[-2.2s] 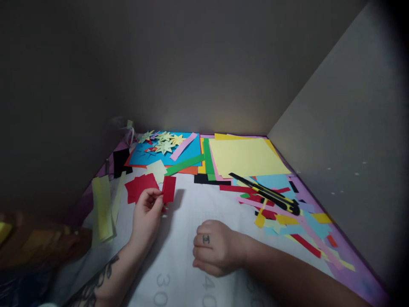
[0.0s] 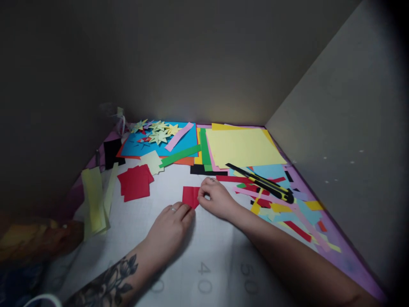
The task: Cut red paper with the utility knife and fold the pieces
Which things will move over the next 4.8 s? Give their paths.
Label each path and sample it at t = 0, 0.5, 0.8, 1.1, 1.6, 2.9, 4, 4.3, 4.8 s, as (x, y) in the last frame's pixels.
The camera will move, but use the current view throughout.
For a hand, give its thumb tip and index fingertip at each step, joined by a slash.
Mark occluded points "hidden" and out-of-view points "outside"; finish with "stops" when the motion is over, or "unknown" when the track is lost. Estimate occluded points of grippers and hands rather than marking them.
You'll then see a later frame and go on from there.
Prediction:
left hand: (184, 222)/(194, 214) (187, 220)/(196, 209) (186, 220)/(195, 210) (186, 221)/(194, 209) (186, 222)/(195, 208) (188, 222)/(196, 213) (184, 211)/(190, 211) (185, 205)/(187, 209) (185, 200)/(184, 206)
right hand: (202, 196)/(202, 200) (202, 195)/(201, 200) (201, 195)/(201, 199) (199, 198)/(202, 196) (204, 207)/(196, 206) (203, 220)/(193, 208) (203, 218)/(196, 202) (204, 221)/(193, 210) (204, 222)/(193, 211)

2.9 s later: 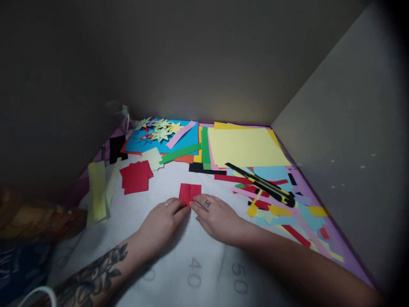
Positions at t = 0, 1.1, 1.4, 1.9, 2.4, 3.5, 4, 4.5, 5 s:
left hand: (182, 217)/(191, 209) (179, 207)/(185, 207) (180, 201)/(182, 204) (181, 196)/(180, 201) (181, 196)/(180, 201) (175, 192)/(181, 188) (177, 192)/(180, 185) (181, 200)/(184, 192) (181, 199)/(184, 192)
right hand: (197, 216)/(189, 204) (198, 215)/(192, 199) (198, 217)/(189, 206) (198, 219)/(188, 207) (198, 219)/(188, 208) (180, 222)/(177, 200) (187, 222)/(178, 203) (193, 218)/(188, 208) (199, 216)/(192, 206)

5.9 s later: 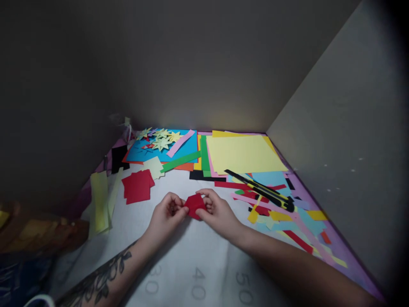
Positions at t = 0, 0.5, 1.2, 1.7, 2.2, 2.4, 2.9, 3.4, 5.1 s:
small red paper piece: (195, 206) (190, 198) (192, 198) (193, 202) stops
left hand: (187, 208)/(180, 207) (188, 206)/(179, 203) (180, 219)/(196, 210) (183, 222)/(194, 217) (183, 224)/(197, 221) (185, 225)/(196, 222) (186, 226)/(199, 218) (186, 226)/(197, 217) (187, 230)/(197, 227)
right hand: (198, 211)/(196, 194) (206, 204)/(201, 195) (200, 209)/(193, 209) (201, 210)/(196, 213) (204, 208)/(200, 213) (202, 205)/(201, 210) (202, 203)/(202, 209) (202, 201)/(202, 206) (207, 203)/(201, 199)

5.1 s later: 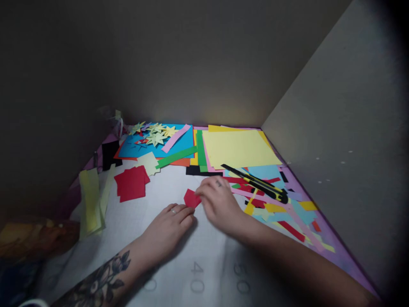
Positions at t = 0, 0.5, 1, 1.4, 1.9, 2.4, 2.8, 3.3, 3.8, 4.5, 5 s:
left hand: (185, 225)/(195, 222) (182, 223)/(193, 220) (185, 225)/(195, 218) (185, 226)/(195, 218) (182, 233)/(191, 226) (174, 220)/(186, 211) (178, 203)/(188, 189) (190, 211)/(189, 190) (185, 209)/(188, 207) (186, 209)/(188, 209) (184, 203)/(185, 207)

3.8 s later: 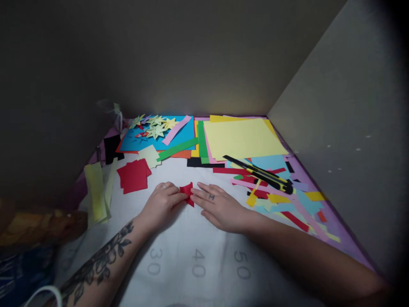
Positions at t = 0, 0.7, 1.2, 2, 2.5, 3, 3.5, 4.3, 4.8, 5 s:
left hand: (185, 200)/(189, 198) (186, 200)/(189, 200) (184, 195)/(186, 199) (185, 194)/(185, 197) (185, 193)/(185, 198) (184, 193)/(184, 197) (178, 190)/(177, 189) (172, 187)/(178, 182) unknown
right hand: (204, 211)/(191, 198) (203, 214)/(192, 207) (203, 213)/(193, 207) (203, 213)/(192, 207) (202, 216)/(191, 207) (202, 216)/(193, 209) (206, 214)/(196, 216) (205, 217)/(197, 217) unknown

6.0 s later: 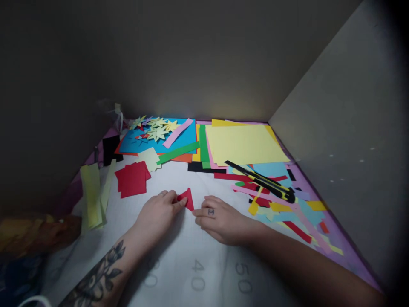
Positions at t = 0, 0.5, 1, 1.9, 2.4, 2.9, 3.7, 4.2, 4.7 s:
small red paper piece: (187, 199) (186, 198) (186, 198) (199, 184) (200, 190) (201, 189) (205, 193) (196, 186) (197, 183)
left hand: (176, 207)/(186, 203) (184, 201)/(182, 194) (184, 202)/(182, 194) (201, 218)/(197, 212) (196, 233)/(196, 229) (194, 231)/(194, 232) (194, 238)/(196, 240) (185, 226)/(186, 229) (192, 227)/(190, 231)
right hand: (204, 225)/(197, 226) (204, 225)/(198, 225) (204, 225)/(197, 226) (198, 213)/(205, 195) (201, 224)/(203, 206) (199, 225)/(204, 204) (201, 229)/(208, 203) (200, 228)/(209, 199) (198, 221)/(206, 200)

